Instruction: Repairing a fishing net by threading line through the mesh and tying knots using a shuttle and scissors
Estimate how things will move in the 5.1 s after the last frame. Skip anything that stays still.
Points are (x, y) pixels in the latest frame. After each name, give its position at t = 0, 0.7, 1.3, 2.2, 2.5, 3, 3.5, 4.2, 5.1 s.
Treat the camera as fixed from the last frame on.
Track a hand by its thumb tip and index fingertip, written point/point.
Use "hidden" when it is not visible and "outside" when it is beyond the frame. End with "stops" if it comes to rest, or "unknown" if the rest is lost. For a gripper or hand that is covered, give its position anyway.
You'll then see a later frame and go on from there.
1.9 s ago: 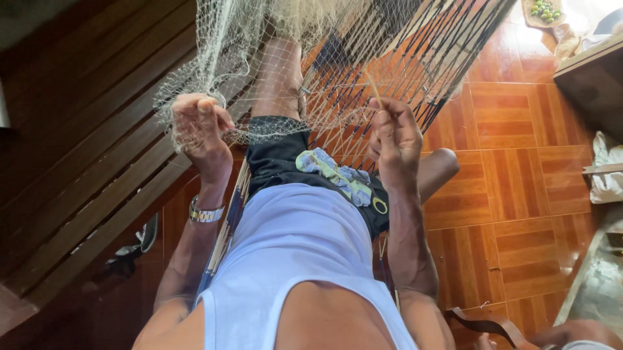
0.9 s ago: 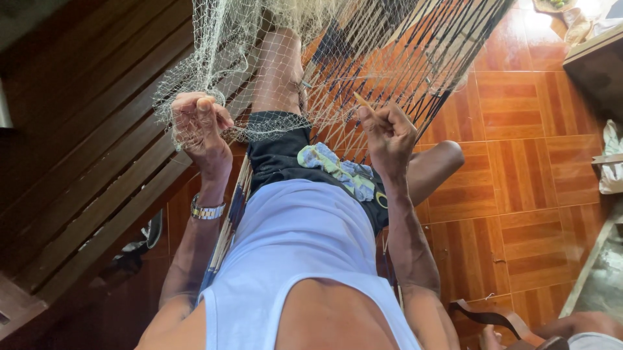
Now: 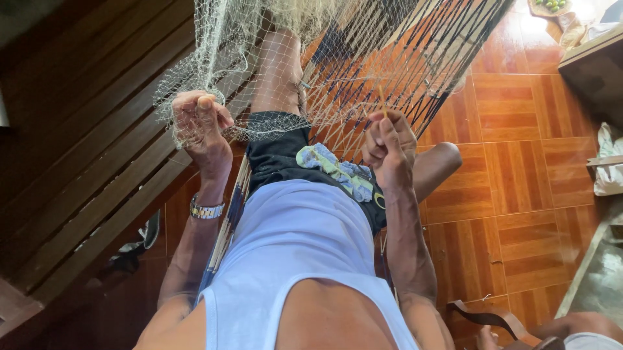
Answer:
thin yellow netting shuttle: (385, 109) (366, 114) (353, 113) (320, 121) (328, 116) (337, 116) (329, 117) (318, 114) (360, 108)
left hand: (201, 102)/(209, 101) (210, 102)/(196, 86) (261, 100)/(249, 95) (288, 105)/(284, 105) (272, 107)/(270, 107) (294, 116)/(280, 92) (301, 111)/(299, 113) (305, 102)/(301, 103) (264, 106)/(267, 109)
right hand: (385, 123)/(374, 119) (374, 126)/(373, 104) (367, 128)/(366, 98) (332, 131)/(323, 116) (337, 127)/(322, 114) (348, 127)/(342, 118) (343, 129)/(332, 113) (330, 131)/(319, 124) (366, 122)/(353, 114)

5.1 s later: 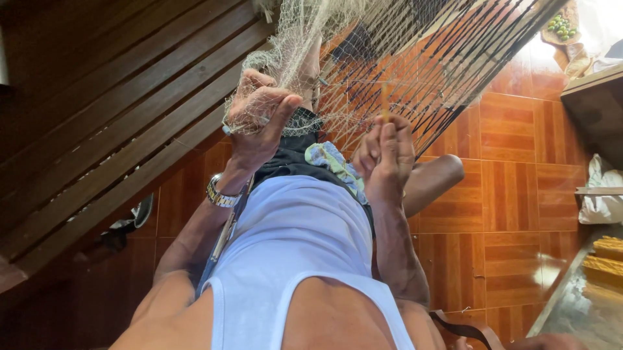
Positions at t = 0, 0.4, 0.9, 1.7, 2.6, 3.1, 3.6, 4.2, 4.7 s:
white nylon fishing net: (316, 53) (314, 51) (300, 49) (312, 49) (323, 44) (325, 43) (320, 40) (303, 31) (301, 26)
thin yellow netting shuttle: (386, 112) (477, 128) (393, 111) (323, 143) (342, 149) (344, 147) (345, 145) (342, 144) (336, 112)
left hand: (294, 98)/(295, 101) (294, 106)/(293, 106) (248, 93)/(234, 60) (254, 82)/(258, 78) (261, 88)/(267, 87) (279, 99)/(280, 96) (274, 94)/(277, 95) (278, 97)/(303, 110) (278, 101)/(288, 102)
right hand: (390, 127)/(377, 117) (483, 138)/(483, 119) (397, 128)/(395, 116) (320, 145)/(317, 139) (345, 145)/(337, 141) (348, 144)/(340, 139) (345, 143)/(340, 138) (343, 150)/(345, 132) (349, 121)/(342, 107)

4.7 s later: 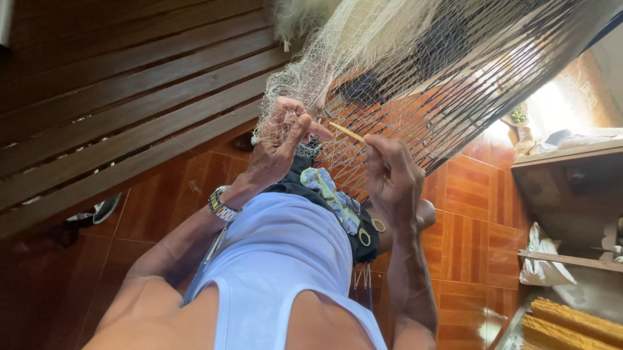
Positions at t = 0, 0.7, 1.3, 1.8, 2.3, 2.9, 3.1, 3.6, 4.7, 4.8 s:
white nylon fishing net: (343, 60) (343, 61) (345, 62) (343, 63) (345, 64) (350, 60) (354, 65) (387, 69) (373, 80) (372, 79)
thin yellow netting shuttle: (358, 138) (352, 135) (358, 130) (356, 130) (352, 139) (342, 137) (343, 140) (352, 146) (319, 144) (319, 142)
left hand: (308, 118)/(314, 121) (312, 116)/(317, 124) (319, 121)/(323, 134) (313, 124)/(318, 128) (315, 123)/(319, 125) (302, 132)/(311, 135) (296, 140)/(285, 147) (339, 146)/(339, 147) (319, 151)/(331, 137) (316, 148)/(328, 140)
right hand: (369, 147)/(364, 135) (364, 139)/(357, 131) (371, 136)/(364, 128) (369, 136)/(361, 129) (366, 142)/(358, 136) (356, 142)/(353, 133) (355, 142)/(351, 136) (349, 147)/(349, 138) (335, 166)/(356, 139) (324, 171)/(338, 146)

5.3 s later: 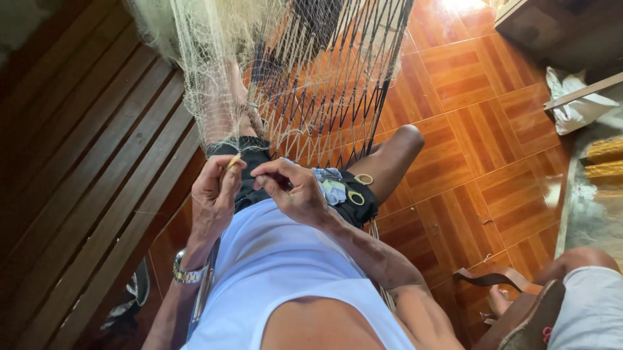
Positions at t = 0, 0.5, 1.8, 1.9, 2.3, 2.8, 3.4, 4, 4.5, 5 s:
white nylon fishing net: (238, 68) (224, 96) (227, 107) (224, 106) (225, 106) (229, 109) (228, 110) (221, 102) (214, 96) (212, 100)
thin yellow netting shuttle: (232, 162) (221, 172) (193, 173) (195, 174) (207, 177) (208, 175) (194, 172) (188, 176) hidden hidden
left hand: (236, 167)/(244, 162) (247, 161)/(251, 166) (197, 141)/(209, 145) (198, 143)/(209, 145) (216, 148)/(227, 151) (218, 148)/(228, 150) (199, 141)/(211, 144) (188, 153)/(195, 136) (195, 159)/(203, 137) (216, 162)/(225, 145)
right hand: (256, 177)/(253, 175) (257, 186)/(251, 180) (322, 154)/(315, 153) (319, 154)/(310, 153) (269, 171)/(262, 158) (263, 174)/(259, 175) (285, 170)/(281, 175) (288, 178)/(286, 179) (284, 173)/(283, 173) (282, 166)/(283, 166)

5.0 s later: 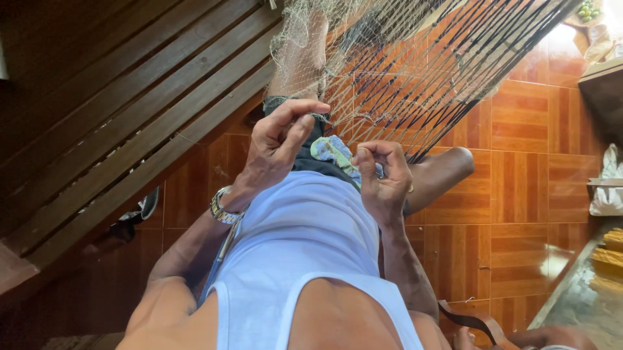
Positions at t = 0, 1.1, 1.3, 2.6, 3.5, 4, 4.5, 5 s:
white nylon fishing net: (329, 53) (345, 47) (343, 46) (348, 50) (354, 55) (359, 52) (347, 59) (347, 62)
left hand: (308, 119)/(325, 105) (325, 132)/(329, 132) (316, 127)/(321, 129) (279, 118)/(290, 125) (334, 111)/(315, 115) (343, 110)/(348, 108) (315, 93)/(316, 99) (311, 89)/(304, 95)
right hand: (363, 148)/(363, 148) (327, 123)/(326, 121) (329, 107)/(327, 101) (324, 118)/(318, 116) (346, 123)/(342, 121) (350, 121)/(344, 124) (358, 116)/(349, 115) (367, 118)/(362, 120)

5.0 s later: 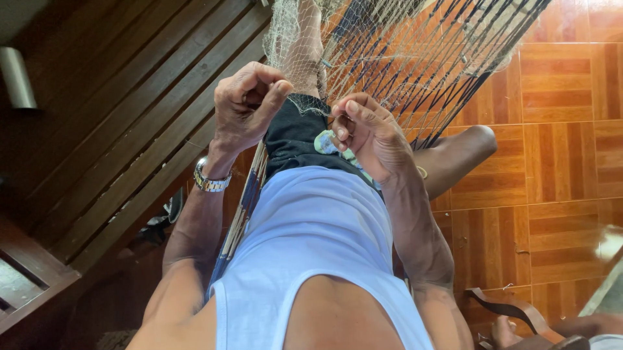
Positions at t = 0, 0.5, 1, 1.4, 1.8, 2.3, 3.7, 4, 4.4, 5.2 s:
white nylon fishing net: (321, 51) (314, 44) (307, 42) (303, 38) (306, 38) (311, 28) (303, 16) (310, 15) (314, 18) (304, 35)
left hand: (288, 84)/(283, 91) (280, 85)/(270, 64) (299, 117)/(302, 112) (314, 122)/(321, 116) (311, 122)/(317, 119) (295, 115)/(296, 115) (281, 119)/(284, 126) (286, 124)/(288, 127) (291, 137)/(302, 132) (293, 139)/(300, 137)
right hand: (351, 107)/(346, 109) (352, 115)/(354, 111) (323, 120)/(322, 118) (320, 127)/(318, 125) (320, 121)/(320, 121) (313, 104)/(307, 108) (291, 120)/(278, 126) (297, 128)/(288, 134) (300, 124)/(286, 121) (300, 139)/(299, 135)

